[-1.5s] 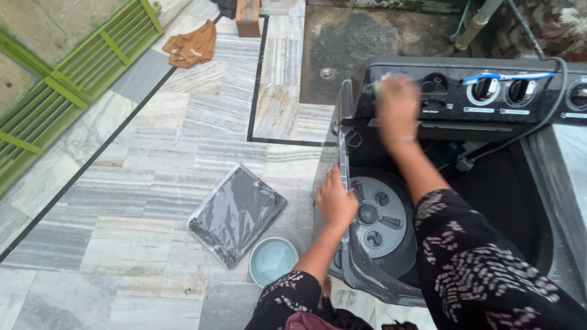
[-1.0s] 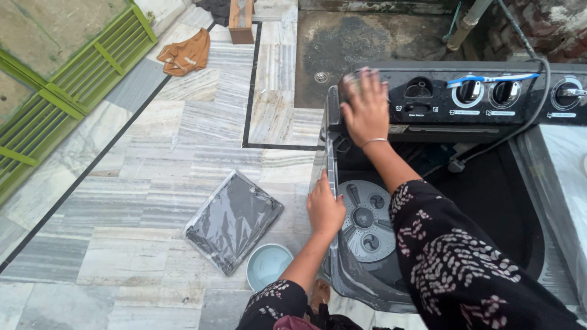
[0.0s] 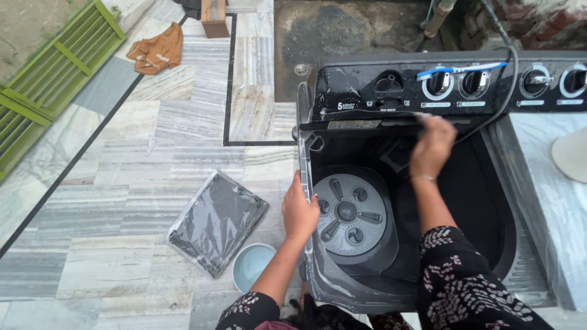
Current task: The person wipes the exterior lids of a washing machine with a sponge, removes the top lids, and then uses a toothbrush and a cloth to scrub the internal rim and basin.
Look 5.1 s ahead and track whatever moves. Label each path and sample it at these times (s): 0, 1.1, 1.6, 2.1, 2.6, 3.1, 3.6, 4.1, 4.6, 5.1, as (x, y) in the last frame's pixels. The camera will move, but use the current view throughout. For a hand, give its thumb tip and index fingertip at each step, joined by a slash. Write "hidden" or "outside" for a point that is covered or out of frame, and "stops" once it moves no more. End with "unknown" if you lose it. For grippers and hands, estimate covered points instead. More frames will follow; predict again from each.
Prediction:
green scrub sponge: (423, 118) (401, 123) (454, 125) (434, 121) (427, 122) (459, 125) (422, 125) (446, 124) (393, 123) (416, 128)
right hand: (427, 128)/(425, 114) (407, 128)/(404, 123) (459, 124)/(461, 120) (436, 119)/(441, 116) (428, 121)/(433, 118) (457, 124)/(462, 121) (424, 125)/(431, 123) (447, 125)/(455, 123) (393, 125)/(401, 122) (419, 125)/(427, 123)

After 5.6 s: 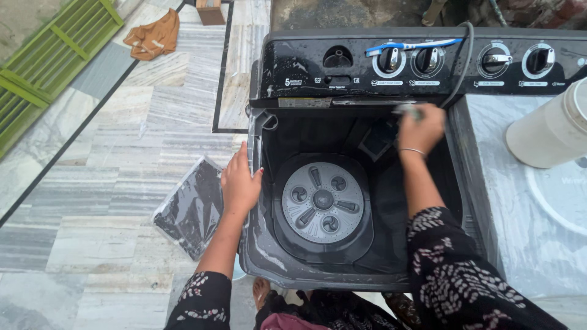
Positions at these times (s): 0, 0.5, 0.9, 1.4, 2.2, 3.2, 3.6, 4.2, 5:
green scrub sponge: (409, 112) (353, 105) (407, 118) (416, 106) (361, 101) (339, 101) (339, 102) (371, 131) (392, 114)
left hand: (261, 170)/(241, 143) (260, 177)/(247, 137) (261, 174)/(248, 135) (262, 160)/(253, 117) (252, 151)/(252, 114) stops
right hand: (410, 109)/(417, 107) (352, 107)/(358, 103) (420, 111)/(418, 107) (416, 102)/(421, 99) (357, 99)/(371, 92) (337, 99)/(350, 98) (334, 101)/(345, 98) (372, 132)/(378, 123) (400, 111)/(401, 107)

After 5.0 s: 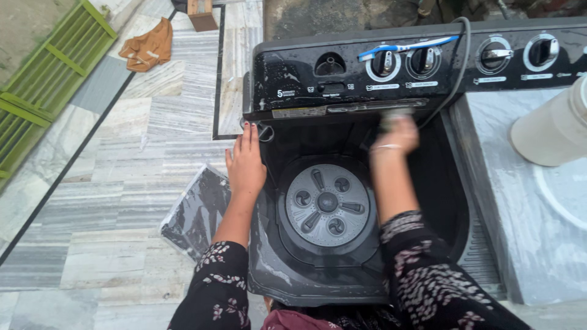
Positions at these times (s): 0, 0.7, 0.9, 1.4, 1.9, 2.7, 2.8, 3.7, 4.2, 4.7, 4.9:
green scrub sponge: (394, 117) (396, 120) (345, 126) (386, 125) (287, 127) (291, 129) (331, 129) (420, 124) (402, 126) (257, 122) (253, 137)
left hand: (256, 164)/(252, 125) (257, 166)/(254, 124) (258, 166)/(254, 124) (257, 166)/(253, 123) (256, 167)/(251, 126) (256, 167)/(253, 126) (256, 166)/(253, 126) (257, 165)/(255, 123) (256, 164)/(256, 121) (258, 161)/(239, 122) (258, 158)/(232, 123)
right hand: (402, 114)/(403, 110) (397, 117)/(400, 113) (350, 122)/(356, 119) (391, 122)/(393, 120) (297, 130)/(301, 122) (295, 134)/(296, 130) (335, 131)/(335, 131) (409, 126)/(422, 121) (396, 125)/(405, 122) (266, 131)/(262, 119) (259, 144)/(253, 134)

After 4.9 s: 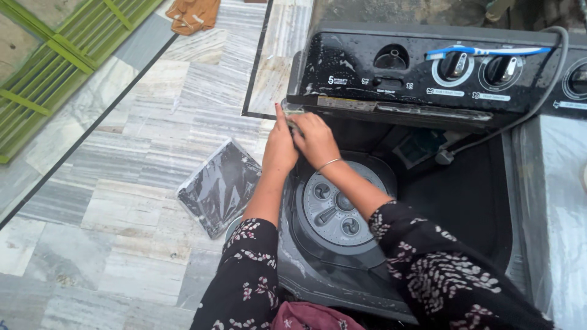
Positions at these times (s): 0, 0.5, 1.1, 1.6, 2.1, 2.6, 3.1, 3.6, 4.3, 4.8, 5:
green scrub sponge: (293, 121) (297, 124) (299, 133) (317, 140) (311, 113) (310, 106) (290, 206) (286, 206) (331, 250) (365, 284) (297, 261)
left hand: (293, 143)/(273, 102) (292, 147)/(276, 105) (292, 144)/(277, 102) (293, 146)/(277, 104) (293, 142)/(279, 103) (296, 144)/(281, 103) (292, 126)/(282, 104) (295, 126)/(287, 105) (295, 186)/(283, 144) (299, 177)/(281, 144) (290, 185)/(282, 162)
right hand: (298, 129)/(295, 117) (301, 131)/(302, 124) (305, 133)/(308, 125) (324, 143)/(318, 136) (307, 129)/(306, 124) (317, 126)/(312, 121) (292, 221)/(295, 210) (285, 216)/(289, 197) (295, 250)/(309, 251) (359, 285)/(365, 279) (300, 273)/(303, 259)

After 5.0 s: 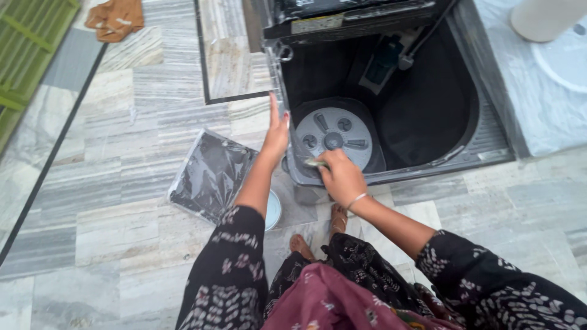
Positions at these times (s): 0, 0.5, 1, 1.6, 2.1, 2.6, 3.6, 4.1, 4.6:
green scrub sponge: (316, 162) hidden hidden hidden (268, 145) (270, 167) (324, 167) (466, 139) (490, 90)
left hand: (285, 113)/(271, 96) (268, 157)/(283, 158) (264, 154)/(283, 155) (263, 154)/(283, 153) (265, 153)/(284, 154) (265, 154)/(284, 155) (314, 146)/(308, 144) (341, 153)/(318, 161) (429, 159)/(410, 169)
right hand: (322, 169)/(320, 159) (288, 159)/(279, 157) (278, 156)/(276, 155) (278, 158)/(276, 157) (281, 158)/(276, 156) (287, 177)/(279, 176) (325, 169)/(331, 170) (469, 147)/(468, 135) (466, 111)/(473, 89)

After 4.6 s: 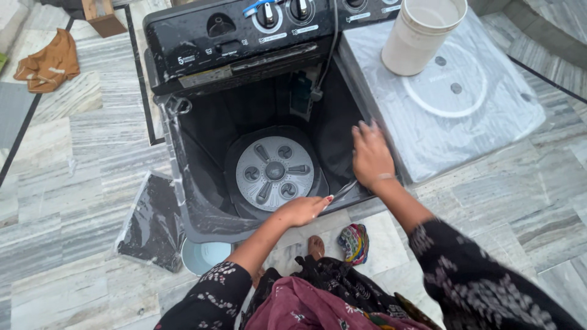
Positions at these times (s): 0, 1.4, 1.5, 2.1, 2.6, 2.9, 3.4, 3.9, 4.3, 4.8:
green scrub sponge: (370, 127) (341, 86) (344, 84) (350, 96) (351, 101) (372, 127) (335, 63) (364, 112) (343, 76) (336, 161)
left hand: (329, 198)/(323, 206) (342, 88)/(344, 78) (344, 86)/(345, 75) (342, 90)/(348, 83) (350, 107)/(345, 89) (359, 140)/(369, 117) (337, 85)/(339, 63) (365, 120)/(358, 102) (342, 81)/(336, 65) (340, 158)/(346, 158)
right hand: (355, 148)/(356, 128) (428, 10)/(419, 15) (415, 31)/(420, 38) (359, 59)/(362, 73) (380, 103)/(368, 95) (385, 113)/(382, 92) (384, 112)/(380, 96) (385, 111)/(382, 94) stops

